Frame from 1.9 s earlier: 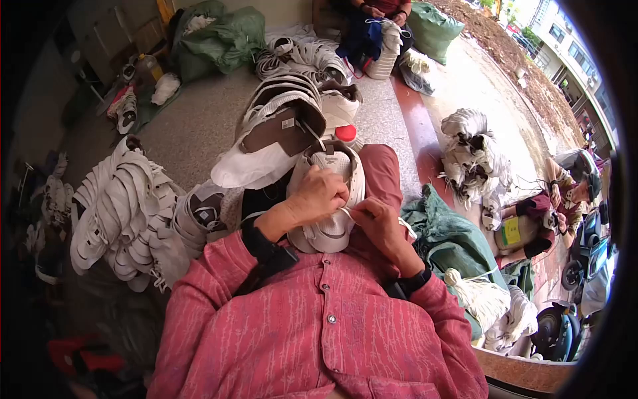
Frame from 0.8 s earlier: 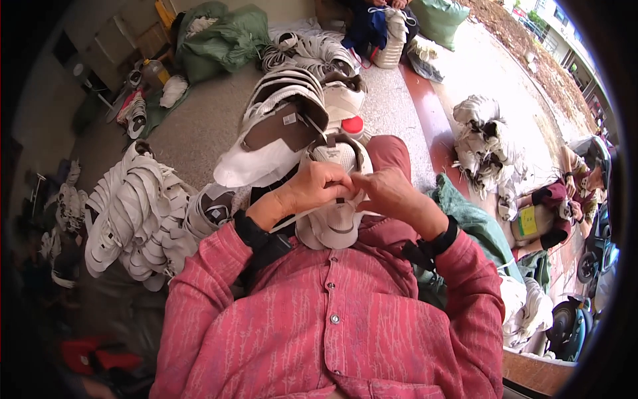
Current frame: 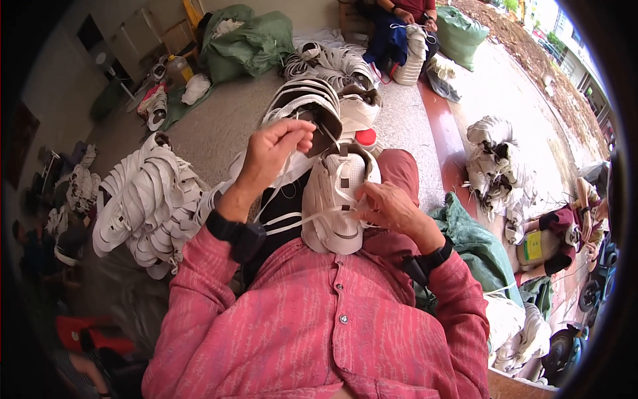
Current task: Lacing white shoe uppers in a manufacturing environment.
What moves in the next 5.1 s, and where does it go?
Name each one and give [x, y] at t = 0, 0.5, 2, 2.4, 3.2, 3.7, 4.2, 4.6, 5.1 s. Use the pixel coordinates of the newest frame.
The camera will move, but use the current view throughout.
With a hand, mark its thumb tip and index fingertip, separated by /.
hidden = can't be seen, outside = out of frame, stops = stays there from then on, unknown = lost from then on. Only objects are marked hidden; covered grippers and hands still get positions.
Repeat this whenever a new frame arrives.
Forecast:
white shoe upper: [339, 201] [335, 202] [342, 206] [341, 201] [341, 209] [346, 200] [325, 207] stops
white shoelace: [309, 216] [336, 212] [320, 225] [331, 221] [360, 220] [371, 177] [345, 181] [356, 187] [355, 192]
left hand: [303, 134]/[311, 125] [325, 218]/[327, 221] [336, 213]/[337, 187] [327, 212]/[324, 196] [332, 207]/[325, 199] [350, 208]/[339, 198] [334, 141]/[343, 127] [339, 147]/[352, 146] [337, 148]/[343, 137]
right hand: [359, 214]/[363, 198] [350, 205]/[353, 200] [344, 200]/[341, 194] [342, 198]/[333, 197] [337, 200]/[342, 203] [396, 111]/[393, 114] [348, 128]/[348, 126] [350, 140]/[351, 125] [344, 139]/[347, 125]

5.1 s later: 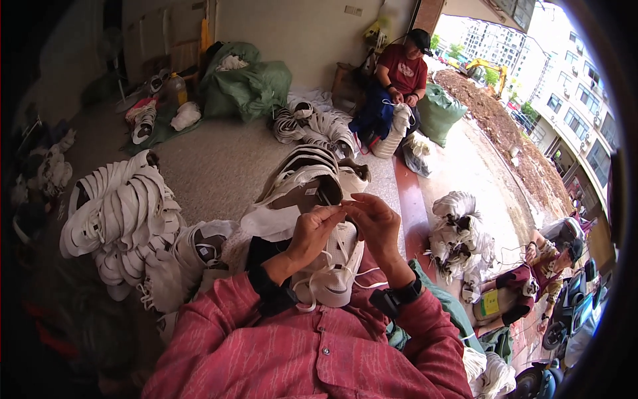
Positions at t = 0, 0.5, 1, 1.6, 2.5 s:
white shoe upper: [331, 264] [331, 264] [331, 264] [332, 258] [345, 253]
white shoelace: [351, 254] [352, 256] [353, 256] [346, 242] [396, 197]
left hand: [341, 215]/[346, 206] [349, 223]/[357, 222] [346, 225]/[353, 225] [317, 281]/[314, 260] [350, 310]/[347, 295]
right hand: [349, 209]/[352, 197] [353, 213]/[353, 200] [348, 220]/[342, 215] [380, 188]/[375, 195] [463, 101]/[459, 94]

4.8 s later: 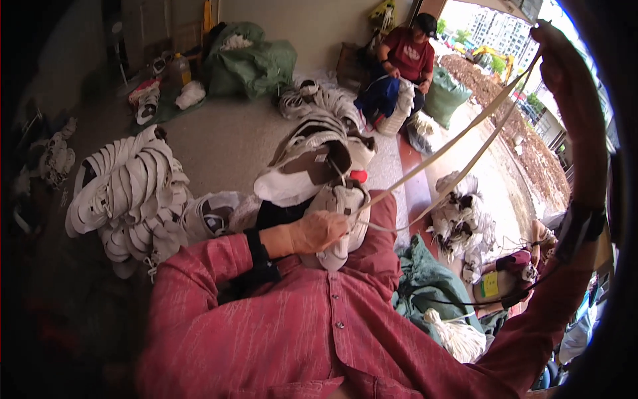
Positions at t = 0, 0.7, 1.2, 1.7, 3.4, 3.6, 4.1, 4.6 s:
white shoelace: [444, 150] [412, 176] [419, 169] [408, 169] [331, 230] [334, 228] [350, 229] [352, 237]
left hand: [338, 237]/[340, 231] [327, 237]/[331, 233] [331, 231]/[333, 228] [339, 272]/[352, 260] [211, 186]/[223, 192] [239, 223]/[226, 224] [346, 220]/[349, 215] [354, 224]/[355, 222]

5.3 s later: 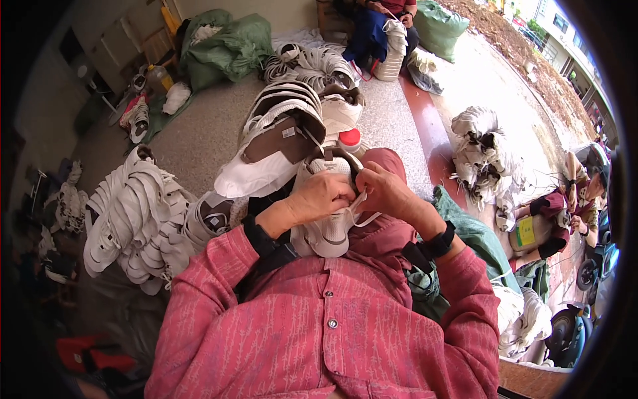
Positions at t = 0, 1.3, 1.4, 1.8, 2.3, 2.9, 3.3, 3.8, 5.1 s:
white shoelace: [356, 207] [343, 203] [344, 203] [339, 208] [334, 207] [334, 207] [328, 208] [323, 211] [336, 212]
left hand: [348, 203]/[351, 199] [326, 204]/[332, 190] [330, 201]/[335, 184] [336, 191]/[327, 183] [340, 183]/[329, 185] [347, 173]/[336, 185] [328, 141]/[323, 156] [308, 193]/[301, 179] [328, 222]/[323, 229]
right hand: [358, 210]/[359, 187] [358, 215]/[358, 204] [355, 217]/[355, 205] [358, 216]/[357, 207] [354, 209]/[353, 205] [354, 210]/[346, 183] [344, 194]/[340, 175] [339, 184]/[341, 180] [360, 207]/[360, 200]

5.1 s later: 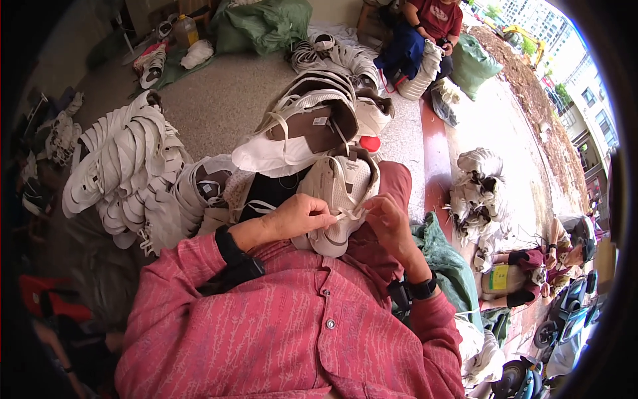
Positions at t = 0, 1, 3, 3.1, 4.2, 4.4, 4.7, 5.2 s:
white shoe upper: [340, 201] [337, 201] [330, 202] [330, 202] [337, 202] [335, 202] [338, 202] [322, 205]
white shoelace: [346, 213] [339, 216] [205, 175] [204, 176] [336, 205] [335, 204] [339, 204] [327, 215]
left hand: [334, 220]/[326, 226] [322, 229]/[319, 222] [32, 142]/[38, 138] [31, 144]/[36, 140] [324, 209]/[318, 207] [325, 206]/[318, 204] [329, 202]/[326, 198] [325, 201]/[340, 184]
right hand: [368, 215]/[369, 208] [354, 198]/[354, 191] [345, 206]/[347, 201] [345, 206]/[347, 200] [348, 210]/[370, 204] [348, 209]/[369, 203] [351, 210]/[365, 200] [346, 209]/[341, 200]

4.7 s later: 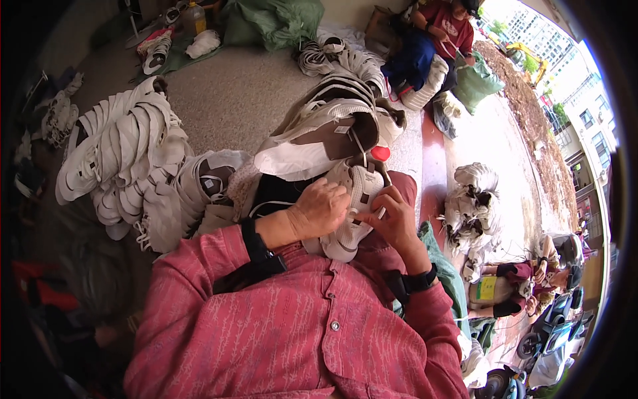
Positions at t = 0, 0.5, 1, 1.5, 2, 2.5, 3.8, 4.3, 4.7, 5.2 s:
white shoe upper: [351, 209] [337, 211] [345, 212] [356, 211] [350, 211] [350, 205] [347, 207] stops
white shoelace: [354, 211] [344, 223] [373, 214] [382, 189] [415, 200] [421, 211] [346, 206] [370, 216] [374, 212] [368, 211]
left hand: [342, 209]/[340, 205] [339, 208]/[355, 192] [341, 217]/[341, 197] [359, 219]/[353, 209] [351, 224]/[352, 211] [373, 248]/[384, 237] [222, 176]/[219, 174] [371, 204]/[376, 200] [371, 208]/[373, 203] [364, 185]/[363, 183]
right hand: [362, 218]/[376, 209] [359, 217]/[356, 208] [395, 178]/[393, 174] [434, 160]/[430, 160] [528, 200]/[528, 200] [513, 214]/[511, 202] [391, 215]/[386, 218] [385, 217]/[379, 221] [383, 211]/[384, 200] [382, 210]/[384, 194]

